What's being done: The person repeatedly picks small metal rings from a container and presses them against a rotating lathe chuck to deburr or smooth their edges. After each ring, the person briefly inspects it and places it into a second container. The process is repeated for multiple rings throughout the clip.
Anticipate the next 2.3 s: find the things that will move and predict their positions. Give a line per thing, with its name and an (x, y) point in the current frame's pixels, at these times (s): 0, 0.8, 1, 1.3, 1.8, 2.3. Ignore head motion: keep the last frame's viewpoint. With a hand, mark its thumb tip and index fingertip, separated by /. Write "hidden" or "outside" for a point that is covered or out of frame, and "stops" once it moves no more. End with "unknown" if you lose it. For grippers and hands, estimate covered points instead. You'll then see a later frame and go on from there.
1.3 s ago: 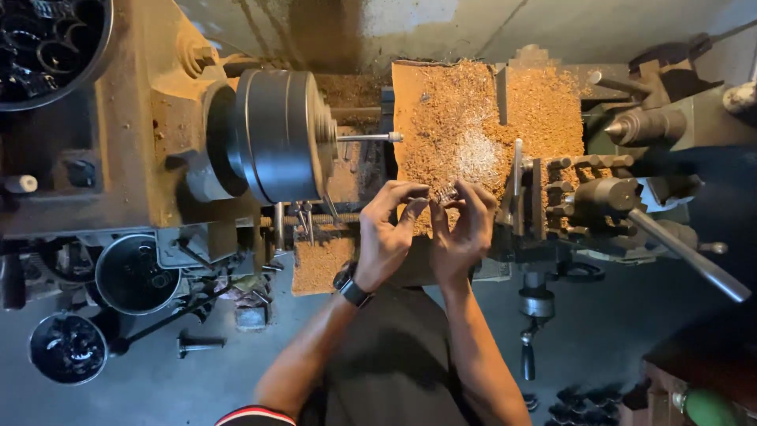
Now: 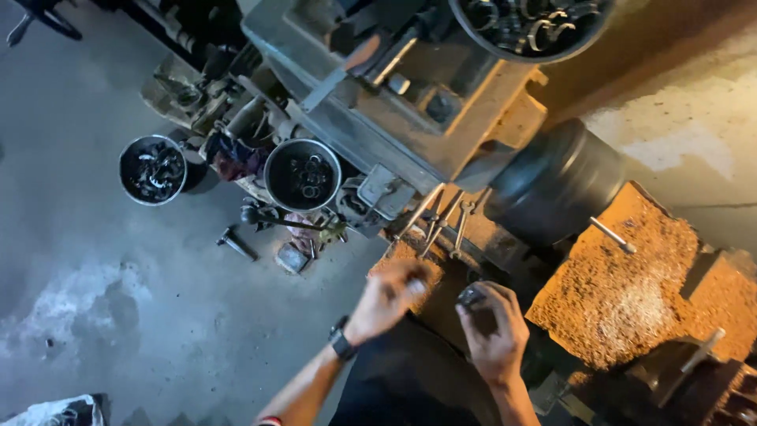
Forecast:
steel bowl full of metal rings: (531, 12) (531, 12) (531, 12) (531, 12) outside outside
small metal ring: (415, 285) (300, 194) hidden hidden hidden hidden
small metal ring: (471, 297) (455, 312) (474, 310) (507, 299) (557, 284) (563, 276)
left hand: (420, 287)/(428, 278) (310, 199)/(304, 185) (272, 188)/(266, 184) (378, 80)/(354, 45) outside/(405, 10) (337, 3)/(353, 12)
right hand: (464, 305)/(484, 283) (438, 309)/(447, 286) (460, 307)/(469, 290) (490, 293)/(490, 294) (569, 282)/(561, 275) (575, 275)/(564, 269)

